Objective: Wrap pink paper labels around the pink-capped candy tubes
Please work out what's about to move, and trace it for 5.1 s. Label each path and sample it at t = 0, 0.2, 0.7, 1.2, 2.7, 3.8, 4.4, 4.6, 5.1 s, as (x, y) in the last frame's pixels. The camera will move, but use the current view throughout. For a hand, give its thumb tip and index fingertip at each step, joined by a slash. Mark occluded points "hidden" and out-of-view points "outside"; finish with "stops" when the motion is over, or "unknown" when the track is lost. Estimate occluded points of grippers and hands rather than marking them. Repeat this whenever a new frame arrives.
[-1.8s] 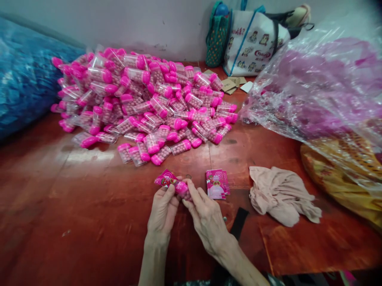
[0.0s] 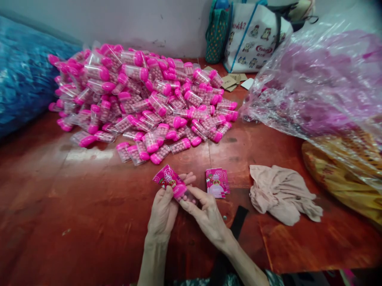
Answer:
pink-capped candy tube: (184, 195) (186, 194) (187, 200) (192, 198) (197, 192) (198, 194) (199, 193) (201, 196) (201, 197)
pink printed label sleeve: (168, 178) (171, 176) (173, 181) (179, 180) (203, 170) (208, 172) (211, 178) (208, 182) (200, 189)
left hand: (173, 185)/(182, 177) (175, 183)/(184, 177) (173, 191)/(190, 186) (186, 189)/(197, 188) (199, 192)/(200, 188) (199, 192)/(197, 181) (201, 194)/(197, 180) (200, 194)/(195, 179) (198, 193)/(200, 185)
right hand: (182, 202)/(178, 194) (187, 200)/(183, 186) (185, 207)/(180, 198) (190, 203)/(185, 195) (203, 183)/(201, 191) (205, 184)/(196, 191) (204, 184)/(200, 191) (198, 187)/(197, 195) (196, 199)/(196, 197)

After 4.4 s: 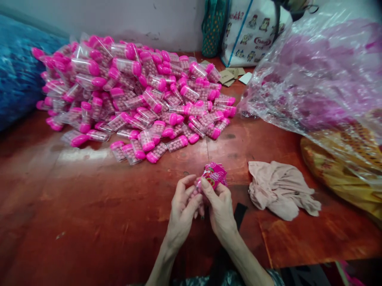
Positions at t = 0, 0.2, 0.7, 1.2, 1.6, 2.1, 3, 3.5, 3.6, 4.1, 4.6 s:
pink-capped candy tube: (198, 191) (199, 194) (200, 196) (190, 194) (192, 192) (194, 190) hidden hidden hidden hidden hidden
pink printed label sleeve: (209, 176) (206, 180) (198, 187) (183, 177) (187, 174) (190, 177) hidden hidden hidden hidden hidden
pink printed label sleeve: (220, 176) (220, 176) (220, 176) (220, 176) (220, 176) (220, 176) (220, 176) (220, 176) (221, 183) (229, 181) (236, 187)
left hand: (199, 192)/(195, 178) (198, 193)/(193, 177) (196, 191)/(198, 183) (184, 180)/(188, 182) (190, 182)/(194, 182) (194, 184)/(198, 186) unknown
right hand: (202, 182)/(198, 189) (196, 186)/(195, 194) (194, 198)/(194, 196) unknown

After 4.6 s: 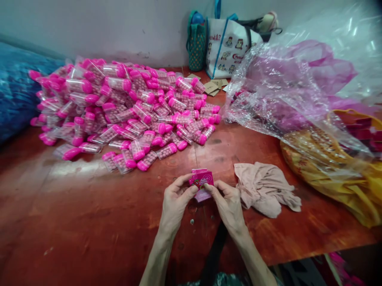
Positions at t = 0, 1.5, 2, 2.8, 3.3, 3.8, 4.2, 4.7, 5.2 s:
pink printed label sleeve: (202, 185) (196, 189) (186, 189) (175, 187) (160, 189) (150, 177) (145, 170) (116, 185) (138, 182)
pink-capped candy tube: (167, 150) (167, 150) (167, 150) (167, 150) (167, 150) (167, 150) (157, 185) (149, 187) (168, 189)
pink-capped candy tube: (147, 160) (147, 160) (147, 160) (147, 160) (147, 160) (138, 175) (129, 188) hidden hidden
left hand: (197, 186)/(195, 176) (194, 184)/(194, 188) (188, 182)/(183, 182) (181, 189)/(177, 191) (163, 182)/(161, 181) unknown
right hand: (208, 185)/(209, 196) (196, 192)/(199, 206) (194, 190)/(191, 201) (189, 192)/(189, 208) (188, 155)/(185, 145) (170, 134)/(176, 125) (167, 149)/(169, 140) (154, 190)/(154, 189) (160, 207)/(159, 206)

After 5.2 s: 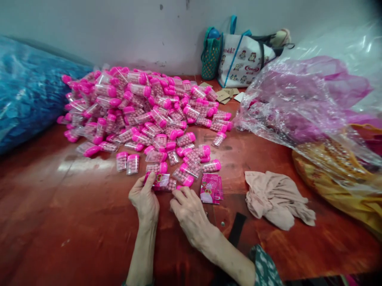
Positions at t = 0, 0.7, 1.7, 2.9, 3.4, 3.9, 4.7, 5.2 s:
pink printed label sleeve: (159, 181) (160, 186) (179, 190) (176, 190) (177, 196) (170, 189) (174, 194) (179, 195)
pink-capped candy tube: (181, 191) (185, 206) (187, 207) (187, 207) (187, 207) (186, 203) (196, 204) (200, 205)
left hand: (153, 174)/(149, 175) (156, 180)/(154, 184) (179, 189)/(179, 188) (170, 187)/(173, 183) (172, 188)/(174, 182) (163, 184)/(162, 184) (170, 188)/(173, 185) (176, 191)/(178, 185)
right hand: (173, 208)/(172, 207) (182, 205)/(183, 189) (185, 195)/(182, 188) (199, 195)/(195, 188) (180, 205)/(179, 201) (185, 204)/(187, 201) (190, 205)/(191, 189) (192, 213)/(190, 194)

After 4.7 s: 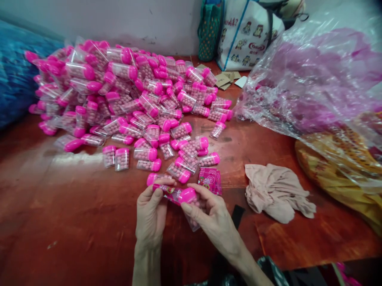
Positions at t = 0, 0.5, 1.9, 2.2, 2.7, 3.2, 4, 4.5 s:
pink printed label sleeve: (168, 193) (173, 194) (176, 175) (176, 176) (176, 180) (178, 182) (179, 174) (184, 174)
pink-capped candy tube: (192, 208) (197, 209) (195, 192) (193, 194) (194, 195) (196, 197) (190, 193) (192, 191)
left hand: (162, 188)/(167, 183) (169, 190)/(173, 183) (184, 185)/(187, 184) (181, 184)/(187, 181) (183, 184)/(189, 179) (186, 187)/(190, 186) (183, 187)/(187, 190) (186, 186)/(191, 197)
right hand: (186, 206)/(187, 187) (188, 216)/(186, 193) (190, 195)/(189, 195) (189, 196)/(185, 193) (189, 198)/(187, 184) (187, 201)/(191, 187) (187, 200)/(185, 200) (189, 195)/(187, 197)

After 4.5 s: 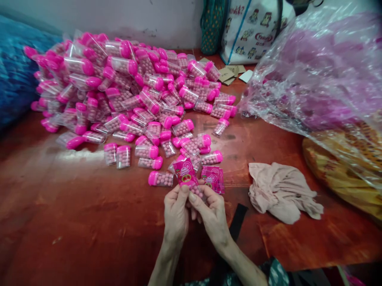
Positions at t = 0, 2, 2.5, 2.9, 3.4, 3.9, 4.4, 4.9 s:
pink printed label sleeve: (186, 173) (165, 206) hidden hidden hidden hidden hidden hidden
pink-capped candy tube: (195, 191) (171, 217) hidden hidden hidden hidden hidden hidden
pink printed label sleeve: (212, 179) (212, 179) (212, 179) (212, 183) (212, 197) (214, 197) (212, 195) (213, 184)
left hand: (188, 185)/(193, 196) (167, 227)/(170, 222) unknown
right hand: (191, 194)/(189, 196) (186, 218)/(192, 228) (269, 193)/(266, 191) (211, 185)/(214, 187) (218, 195)/(213, 192) (216, 197)/(213, 209) (209, 197)/(207, 202) (224, 190)/(219, 199)

